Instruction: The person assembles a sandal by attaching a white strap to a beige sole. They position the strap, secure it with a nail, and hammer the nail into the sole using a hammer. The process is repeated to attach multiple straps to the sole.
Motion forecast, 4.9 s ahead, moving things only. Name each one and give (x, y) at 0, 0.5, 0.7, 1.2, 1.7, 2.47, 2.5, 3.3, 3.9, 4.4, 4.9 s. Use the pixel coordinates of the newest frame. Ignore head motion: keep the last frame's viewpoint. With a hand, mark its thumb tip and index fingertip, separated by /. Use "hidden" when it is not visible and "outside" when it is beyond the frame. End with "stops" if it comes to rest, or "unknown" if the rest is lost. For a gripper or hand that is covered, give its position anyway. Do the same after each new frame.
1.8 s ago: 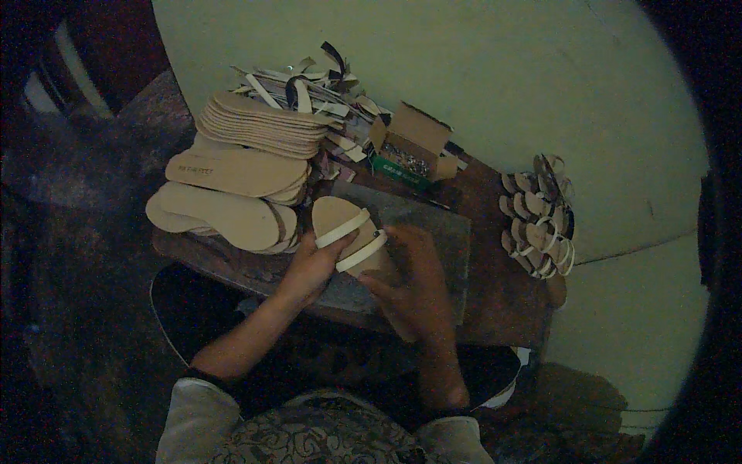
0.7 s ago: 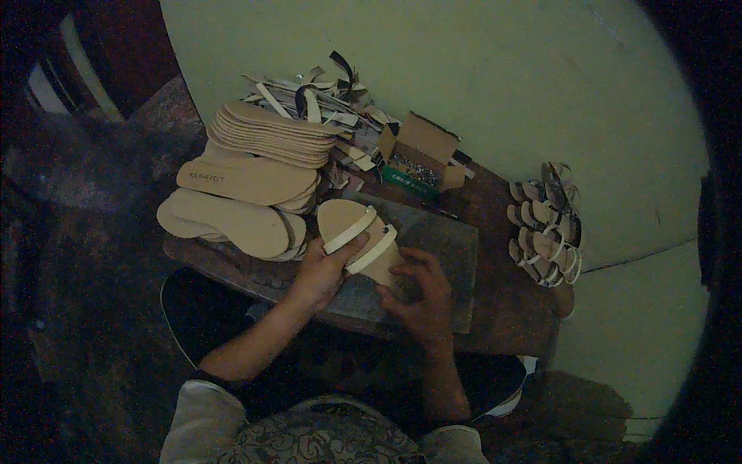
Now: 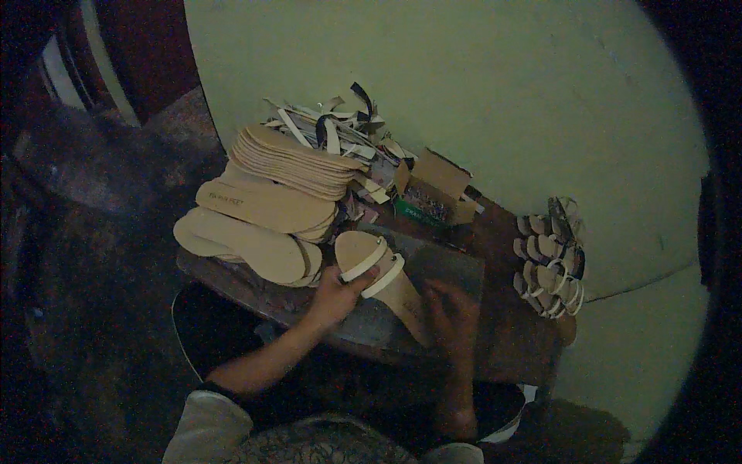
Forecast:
beige sandal sole with white straps: (392, 285) (387, 280) (386, 277) (388, 275) (406, 277) (409, 288) (405, 286) (386, 279) (408, 287) stops
long white strap: (293, 128) (293, 128) (293, 128) (293, 128) (293, 128) (293, 128) (293, 128) (291, 127) (407, 144) (498, 270) (480, 252)
left hand: (375, 269)/(372, 265) (372, 266)/(364, 258) (366, 264)/(360, 256) (365, 260)/(365, 252) (380, 279)/(370, 256) (370, 280)/(365, 259) (372, 280)/(367, 259) (366, 277)/(363, 253) (370, 275)/(365, 248) (360, 280)/(356, 261) (357, 271)/(355, 256)
right hand: (431, 294)/(431, 281) (424, 296)/(428, 283) (423, 295)/(425, 288) (422, 308)/(436, 285) (434, 317)/(451, 289) (347, 167)/(351, 161) (340, 157)/(343, 152) (307, 139)/(310, 134) (412, 133)/(407, 123) (484, 276)/(484, 271) (441, 294)/(447, 284)

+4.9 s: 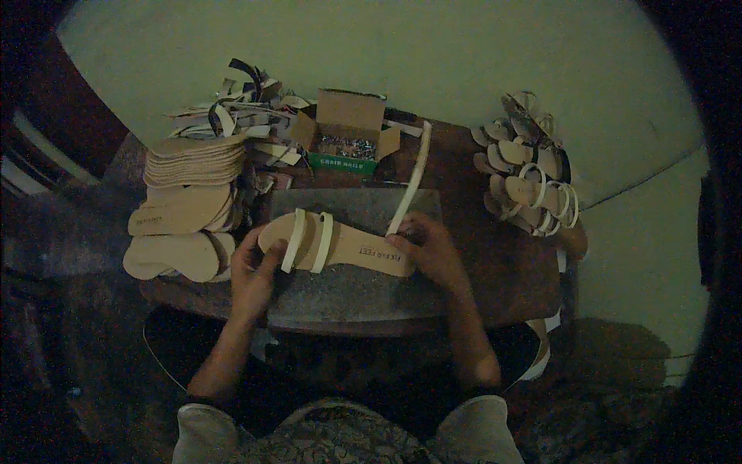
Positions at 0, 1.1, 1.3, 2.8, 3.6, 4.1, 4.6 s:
beige sandal sole with white straps: (336, 245) (287, 241) (283, 241) (255, 243) (279, 243) (281, 243) (285, 244)
long white strap: (415, 181) (384, 191) (373, 193) (320, 165) (347, 180) (355, 183) (355, 183)
small metal nail: hidden hidden hidden hidden (382, 231) (365, 236) (347, 247)
left hand: (277, 243)/(275, 228) (328, 264)/(328, 258) (324, 261)/(325, 259) (300, 253)/(302, 248) (322, 257)/(323, 256) (324, 256)/(325, 253) (329, 258)/(330, 258)
right hand: (391, 241)/(397, 228) (356, 246)/(357, 242) (354, 247)/(353, 242) (360, 136)/(364, 137) (387, 235)/(389, 231) (369, 242)/(370, 238) (354, 258)/(354, 248)

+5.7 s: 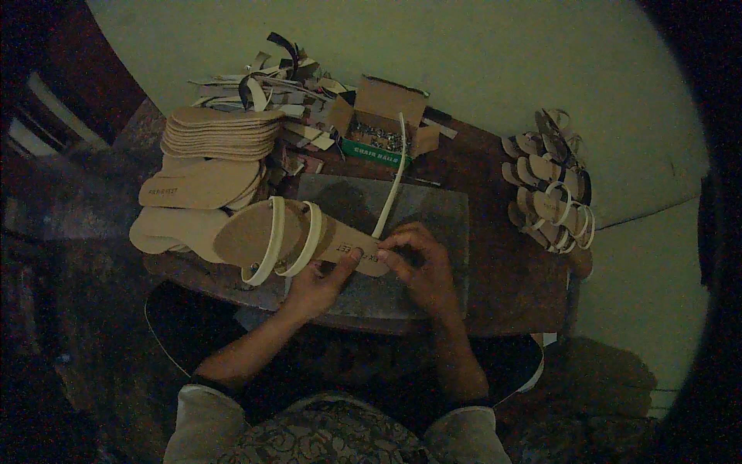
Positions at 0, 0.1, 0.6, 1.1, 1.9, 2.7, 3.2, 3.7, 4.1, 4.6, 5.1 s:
long white strap: (398, 177) (397, 179) (410, 178) (434, 200) (439, 261) (431, 257) (433, 247) (437, 222) (446, 262) (446, 248) (427, 192)
right hand: (384, 256)/(386, 246) (383, 256)/(386, 245) (380, 255)/(385, 239) (376, 255)/(385, 246) (372, 262)/(387, 264) (368, 258)/(387, 265) (371, 256)/(382, 256) (373, 257)/(378, 245) (375, 259)/(381, 250) (371, 254)/(378, 247) (374, 252)/(374, 240)

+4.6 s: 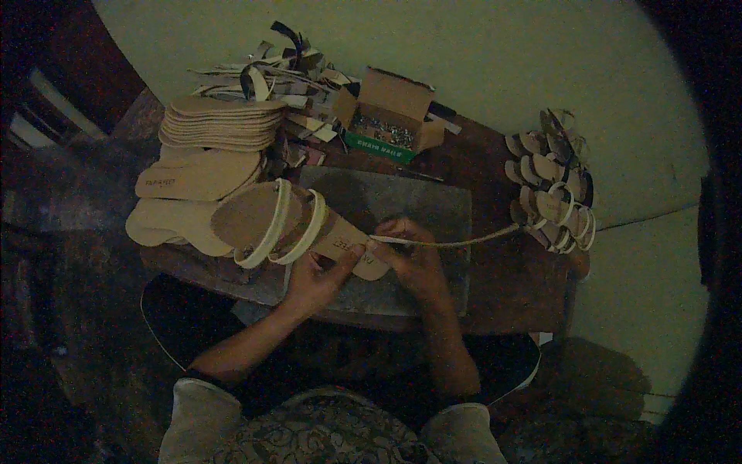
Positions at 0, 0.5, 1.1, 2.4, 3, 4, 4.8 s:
beige sandal sole with white straps: (307, 225) (309, 220) (313, 217) (285, 213) (305, 248) (353, 262) (370, 268)
long white strap: (448, 245) (431, 188) (427, 186) (361, 256) (389, 227) (377, 212) (380, 230)
small metal nail: hidden hidden (376, 240) (348, 205) (359, 209) hidden hidden
left hand: (359, 253)/(353, 249) (361, 252)/(360, 245) (359, 248)/(357, 242) (333, 223)/(331, 220) (351, 244)/(350, 242) (349, 243)/(353, 239) (362, 253)/(364, 248)
right hand: (372, 249)/(379, 242) (375, 246)/(375, 235) (388, 237)/(387, 227) (350, 302)/(355, 285) (366, 247)/(382, 236) (414, 220)/(420, 199) (392, 230)/(403, 212)

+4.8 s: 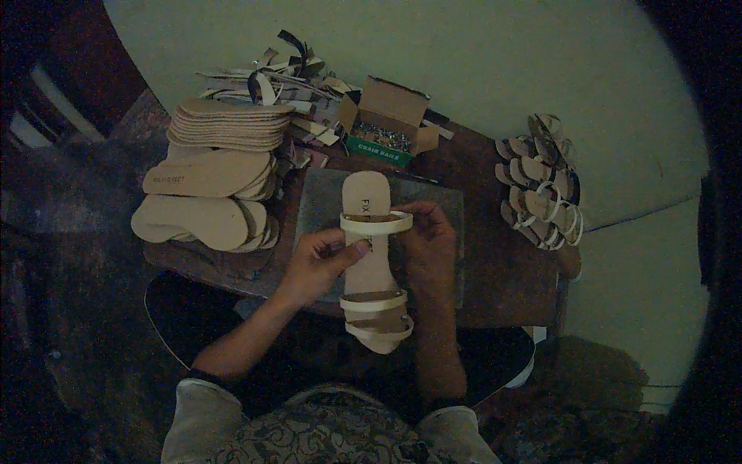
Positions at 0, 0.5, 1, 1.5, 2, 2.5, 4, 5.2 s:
long white strap: (380, 226) (378, 271) (367, 264) (375, 257) (367, 253) (366, 262) (364, 248) (361, 247)
small metal nail: hidden hidden (340, 264) (338, 259) (331, 251) hidden (339, 253) (338, 253)
left hand: (364, 248)/(366, 244) (346, 250)/(354, 231) (345, 238)/(348, 231) (344, 238)/(348, 231) (340, 232)/(345, 228) stops
right hand: (392, 226)/(402, 209) (380, 247)/(391, 229) (372, 238)/(380, 227) (378, 232)/(379, 221) (372, 242)/(378, 220) (370, 246)/(374, 224) (400, 139)/(405, 135) (383, 136)/(385, 131)

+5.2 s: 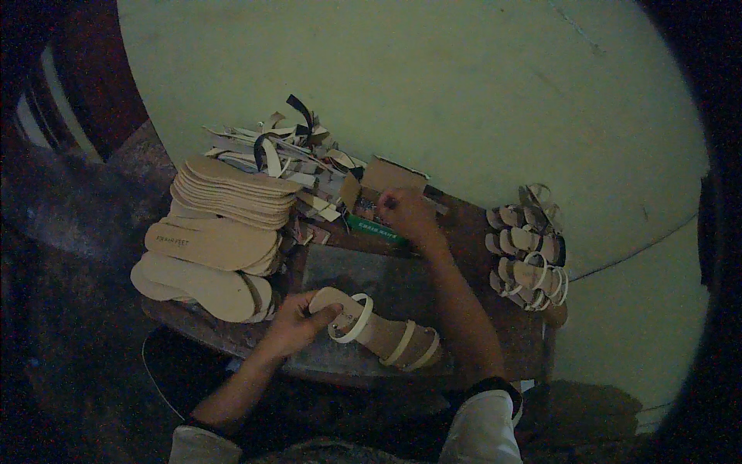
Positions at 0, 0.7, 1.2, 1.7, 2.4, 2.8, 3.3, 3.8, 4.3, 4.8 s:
small metal nail: hidden hidden hidden hidden hidden hidden (397, 208) (395, 209) (382, 309) hidden
right hand: (384, 211)/(386, 206) (417, 216)/(426, 218) (403, 212)/(409, 205) (400, 223)/(397, 220) (397, 212)/(401, 209) (402, 206)/(399, 202) (400, 207)/(401, 204) (398, 210)/(402, 210) (395, 323)/(394, 309) (380, 323)/(378, 309)

